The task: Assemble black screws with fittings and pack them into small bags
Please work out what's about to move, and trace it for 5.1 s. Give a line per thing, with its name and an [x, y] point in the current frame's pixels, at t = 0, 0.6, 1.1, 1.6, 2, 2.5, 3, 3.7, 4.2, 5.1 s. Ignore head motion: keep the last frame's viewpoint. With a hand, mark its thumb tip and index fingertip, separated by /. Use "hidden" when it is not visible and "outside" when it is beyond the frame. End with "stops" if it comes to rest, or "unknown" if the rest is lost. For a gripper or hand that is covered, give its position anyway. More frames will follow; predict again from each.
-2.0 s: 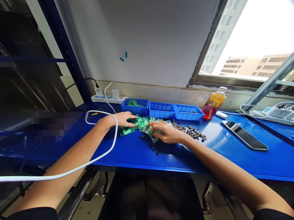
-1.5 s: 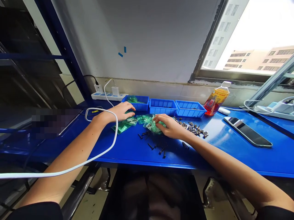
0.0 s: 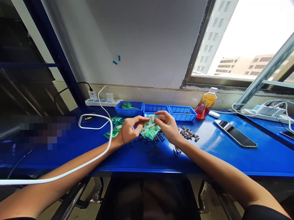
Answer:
small clear green plastic bag: [151, 120] [155, 116] [152, 119] [153, 119] [154, 119] [154, 120] [153, 121] [151, 120] [154, 113] [153, 116]
left hand: [144, 123]/[149, 120] [153, 115]/[152, 114] [151, 118]/[150, 118] [152, 118]/[150, 118] [154, 119]/[151, 120] [152, 119]/[151, 119] [152, 119]/[152, 120] [148, 117]/[153, 118] [153, 121]/[151, 105] [152, 117]/[151, 119]
right hand: [154, 118]/[154, 115] [157, 117]/[159, 113] [156, 120]/[155, 117] [157, 118]/[156, 117] [158, 116]/[157, 119] [157, 119]/[156, 119] [156, 120]/[157, 124] [155, 116]/[155, 117] [160, 117]/[161, 109] [151, 120]/[155, 123]

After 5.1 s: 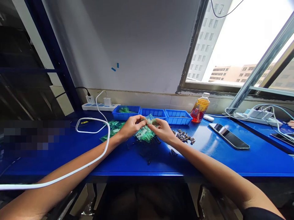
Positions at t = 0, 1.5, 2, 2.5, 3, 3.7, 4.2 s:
small clear green plastic bag: [150, 120] [149, 124] [150, 124] [150, 124] [148, 126] [147, 126] [148, 123]
left hand: [149, 121]/[147, 123] [147, 122]/[145, 124] [147, 123]/[147, 123] [147, 125]/[148, 122] [143, 125]/[144, 126] [144, 124]/[143, 125] [145, 116]/[147, 121]

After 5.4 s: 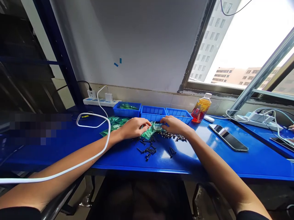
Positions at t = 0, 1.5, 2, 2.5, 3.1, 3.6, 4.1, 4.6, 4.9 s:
small metal screw fitting: hidden hidden hidden [152, 128] [150, 120] [151, 120] [151, 121] [151, 121] [149, 122]
left hand: [148, 126]/[150, 127] [147, 129]/[149, 131] [147, 130]/[149, 131] [151, 131]/[152, 127] [149, 121]/[147, 119] [150, 122]/[147, 119] [151, 122]/[148, 120] [150, 123]/[148, 121] [150, 123]/[147, 124]
right hand: [162, 126]/[159, 124] [163, 131]/[160, 130] [162, 131]/[161, 133] [154, 130]/[153, 133] [152, 120]/[150, 121] [154, 118]/[152, 119] [154, 118]/[152, 119] [154, 120]/[151, 121] [152, 122]/[151, 125]

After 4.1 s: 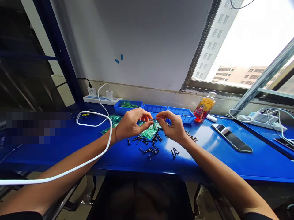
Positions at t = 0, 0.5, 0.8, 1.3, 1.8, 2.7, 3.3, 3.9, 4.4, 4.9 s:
small metal screw fitting: [155, 120] [154, 121] [153, 122] [151, 126] [151, 125] [150, 123] [150, 123] [150, 121] stops
left hand: [154, 122]/[151, 120] [154, 123]/[151, 121] [154, 124]/[150, 124] [154, 132]/[151, 127] [151, 128]/[148, 130] [149, 126]/[148, 129] [148, 124]/[152, 126] [149, 122]/[153, 121] stops
right hand: [158, 118]/[156, 119] [157, 120]/[154, 120] [155, 122]/[155, 125] [154, 126]/[154, 128] [154, 126]/[153, 128] [152, 125]/[152, 127] [150, 125]/[152, 123] [152, 123]/[151, 121] stops

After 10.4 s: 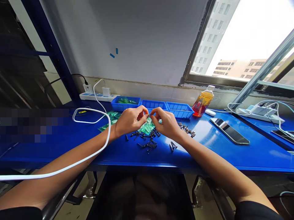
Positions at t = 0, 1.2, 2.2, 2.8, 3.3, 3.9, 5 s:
small metal screw fitting: [149, 116] [150, 116] [149, 116] [149, 115] [149, 115] [150, 114] [187, 126]
left hand: [148, 116]/[147, 116] [147, 117]/[148, 116] [147, 117]/[148, 116] [147, 116]/[147, 116] [147, 116]/[147, 117] [148, 114]/[148, 117] [149, 124]/[150, 128]
right hand: [152, 117]/[150, 115] [152, 116]/[151, 118] [151, 117]/[150, 119] [152, 116]/[150, 118] [151, 117]/[149, 118] [155, 111]/[153, 112] [188, 126]/[189, 128]

